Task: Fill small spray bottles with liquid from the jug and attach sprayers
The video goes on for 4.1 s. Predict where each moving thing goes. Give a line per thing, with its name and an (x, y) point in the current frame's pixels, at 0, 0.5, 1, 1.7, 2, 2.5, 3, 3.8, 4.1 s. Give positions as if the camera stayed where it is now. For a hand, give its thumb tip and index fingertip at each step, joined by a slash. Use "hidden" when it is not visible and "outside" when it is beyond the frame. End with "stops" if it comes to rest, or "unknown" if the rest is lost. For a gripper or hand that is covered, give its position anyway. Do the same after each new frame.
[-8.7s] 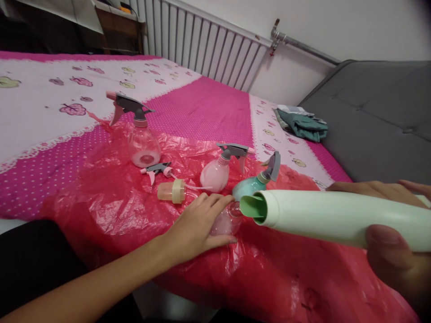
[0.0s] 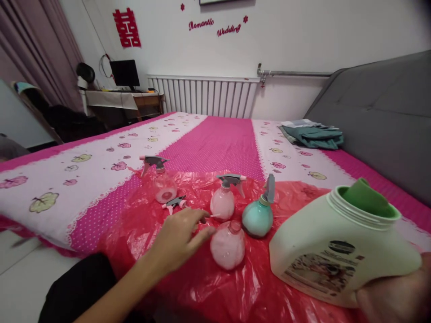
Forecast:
pale green detergent jug: hidden hidden hidden (321, 239) (324, 238) (326, 238) (326, 243) outside outside
translucent yellowish jug cap: hidden (193, 220) (266, 130) (367, 169) (366, 183) (390, 184) (385, 186) hidden hidden
left hand: (215, 228)/(210, 219) (192, 230)/(197, 211) (272, 163)/(282, 123) (382, 195)/(360, 174) (397, 198)/(371, 193) (416, 198)/(402, 189) outside/(428, 178) unknown

